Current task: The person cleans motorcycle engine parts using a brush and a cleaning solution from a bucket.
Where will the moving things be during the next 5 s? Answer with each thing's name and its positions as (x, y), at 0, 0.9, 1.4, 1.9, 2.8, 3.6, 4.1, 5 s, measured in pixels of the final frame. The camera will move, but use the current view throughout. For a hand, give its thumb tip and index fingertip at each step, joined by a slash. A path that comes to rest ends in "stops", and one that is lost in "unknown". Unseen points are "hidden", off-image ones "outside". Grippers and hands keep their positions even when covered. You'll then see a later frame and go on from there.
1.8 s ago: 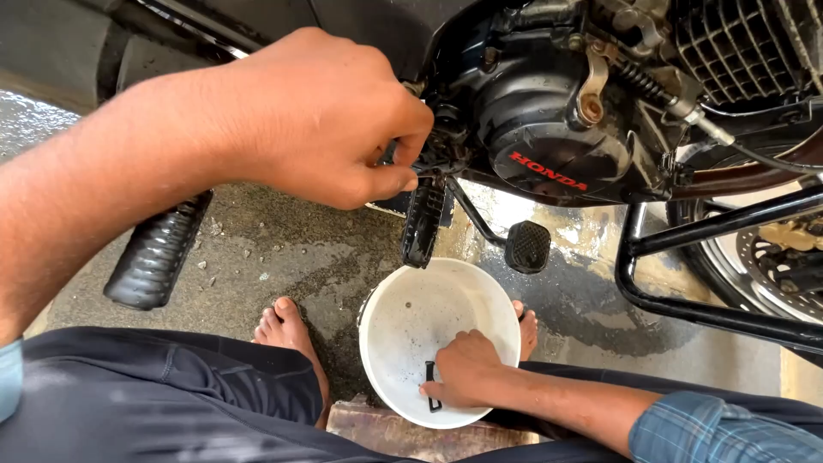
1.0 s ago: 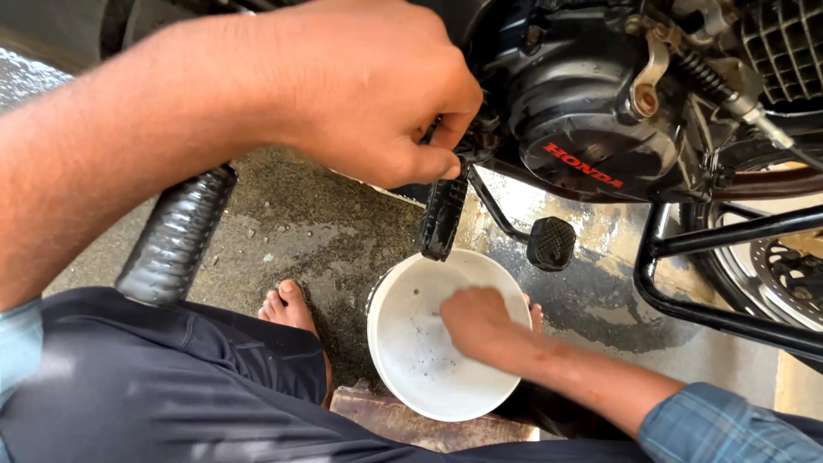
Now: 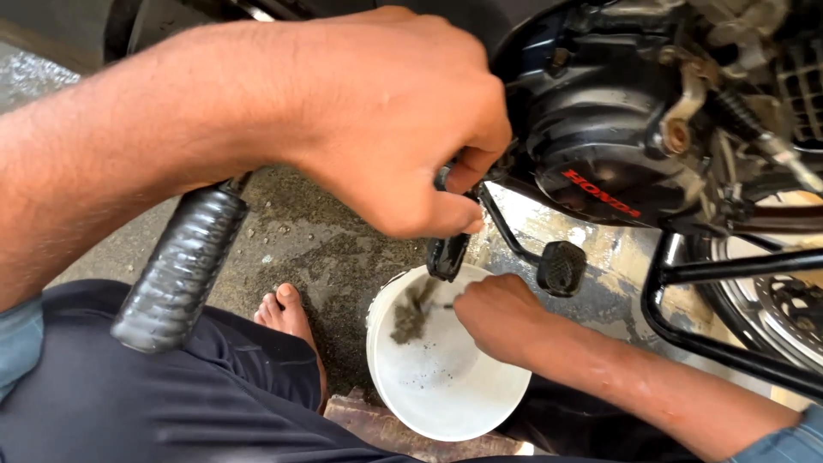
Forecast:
long black-handled cleaning brush: (445, 306) (442, 312) (442, 316) (501, 355) outside outside outside outside
left hand: (454, 221)/(440, 179) (429, 199)/(406, 169) (455, 195)/(420, 166) (467, 191)/(428, 166) (520, 234)/(448, 206) (519, 239)/(472, 202) (525, 252)/(482, 212) (479, 235)/(447, 200)
right hand: (491, 320)/(485, 322) (474, 325)/(471, 314) (477, 337)/(469, 333) (553, 362)/(532, 344) outside outside outside outside

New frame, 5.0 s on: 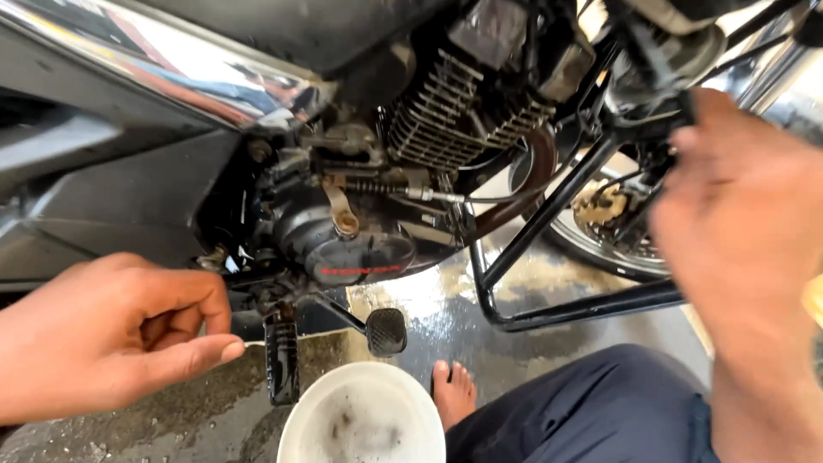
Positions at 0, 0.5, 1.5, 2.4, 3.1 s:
long black-handled cleaning brush: (669, 87) (584, 126) (535, 80) (610, 114) (505, 135)
left hand: (222, 357)/(185, 348) (241, 352)/(209, 340) (239, 353)/(226, 349) (249, 351)/(244, 339) (220, 350)/(189, 346)
right hand: (707, 151)/(689, 96) (613, 168)/(605, 132) (559, 60)/(519, 87) (595, 162)/(599, 171) (506, 190)/(508, 194)

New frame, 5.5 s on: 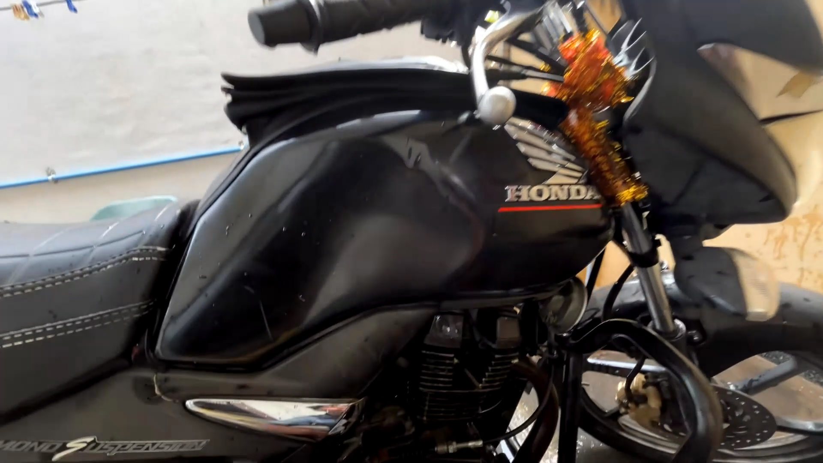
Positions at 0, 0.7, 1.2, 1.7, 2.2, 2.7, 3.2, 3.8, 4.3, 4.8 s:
long black-handled cleaning brush: hidden (484, 371) (495, 371) (501, 366) (478, 360) (487, 356) (480, 363) hidden hidden hidden
right hand: (580, 450)/(565, 433) (560, 429)/(500, 364) (577, 422)/(518, 371) (570, 424)/(519, 362) (538, 398)/(492, 352) (558, 395)/(506, 350) (556, 392)/(501, 360) outside outside outside

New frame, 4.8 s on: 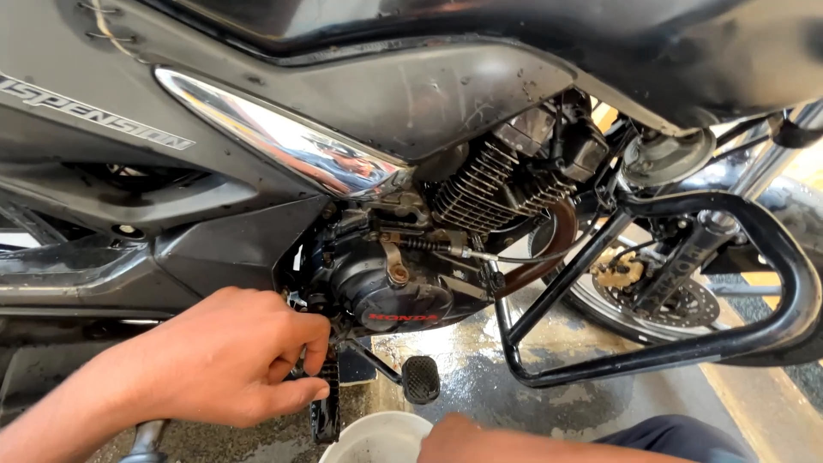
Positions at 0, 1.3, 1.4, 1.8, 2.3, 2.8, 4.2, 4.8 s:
long black-handled cleaning brush: hidden (590, 343) (585, 349) (617, 352) (580, 248) (553, 232) (552, 242) (532, 221)
left hand: (316, 398)/(296, 370) (514, 201)/(527, 166) (543, 170)/(530, 163) (563, 159)/(539, 157) (555, 177)/(535, 164) (569, 182)/(575, 167) (307, 395)/(296, 348) (311, 387)/(296, 375)
right hand: outside/(454, 459) (653, 387)/(639, 369) (652, 390)/(643, 376) (686, 403)/(672, 386) (573, 319)/(598, 292) (545, 266)/(557, 284) (548, 283)/(547, 316) (505, 247)/(491, 274)

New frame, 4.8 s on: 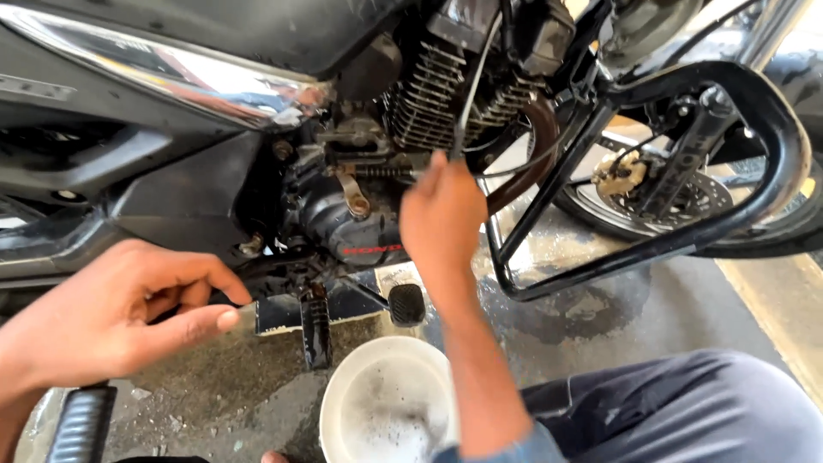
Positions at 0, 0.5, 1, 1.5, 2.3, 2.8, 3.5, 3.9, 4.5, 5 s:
long black-handled cleaning brush: (463, 122) (437, 125) (462, 177) (447, 344) (400, 398) (547, 117) (507, 81) (480, 105) (462, 121) (481, 112)
left hand: (238, 320)/(228, 313) (225, 317)/(216, 314) (231, 321)/(223, 313) (232, 334)/(239, 316) (228, 332)/(226, 322) (231, 336)/(234, 320) (232, 333)/(233, 319) (223, 336)/(229, 323) (224, 334)/(223, 321) (213, 333)/(219, 323)
right hand: (436, 156)/(429, 188) (403, 162)/(392, 188) (460, 221)/(456, 265) (460, 394)/(469, 353) (428, 387)/(420, 376) (569, 158)/(577, 151) (503, 108)/(509, 113) (475, 140)/(483, 140) (459, 153)/(455, 173) (467, 140)/(470, 159)

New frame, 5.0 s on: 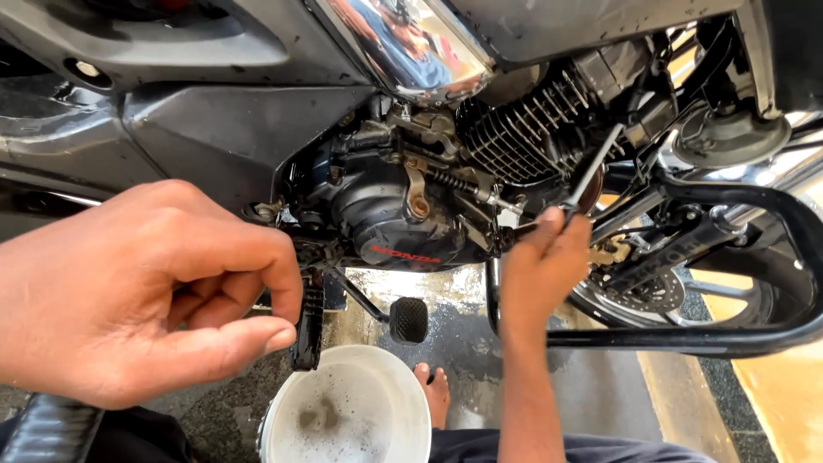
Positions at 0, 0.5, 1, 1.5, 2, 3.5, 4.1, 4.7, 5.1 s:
long black-handled cleaning brush: (581, 189) (596, 193) (621, 200) (555, 230) (363, 442) (327, 432) stops
left hand: (269, 340)/(272, 326) (275, 347)/(263, 326) (278, 337)/(273, 317) (277, 332)/(293, 305) (332, 256)/(393, 266) (329, 317)/(400, 268) (339, 311)/(393, 271) (348, 295)/(410, 239) (339, 302)/(414, 248)
right hand: (556, 209)/(547, 226) (582, 231)/(588, 242) (612, 229)/(617, 255) (544, 273)/(553, 294) outside/(406, 457) (344, 451)/(343, 439) outside/(341, 440) stops

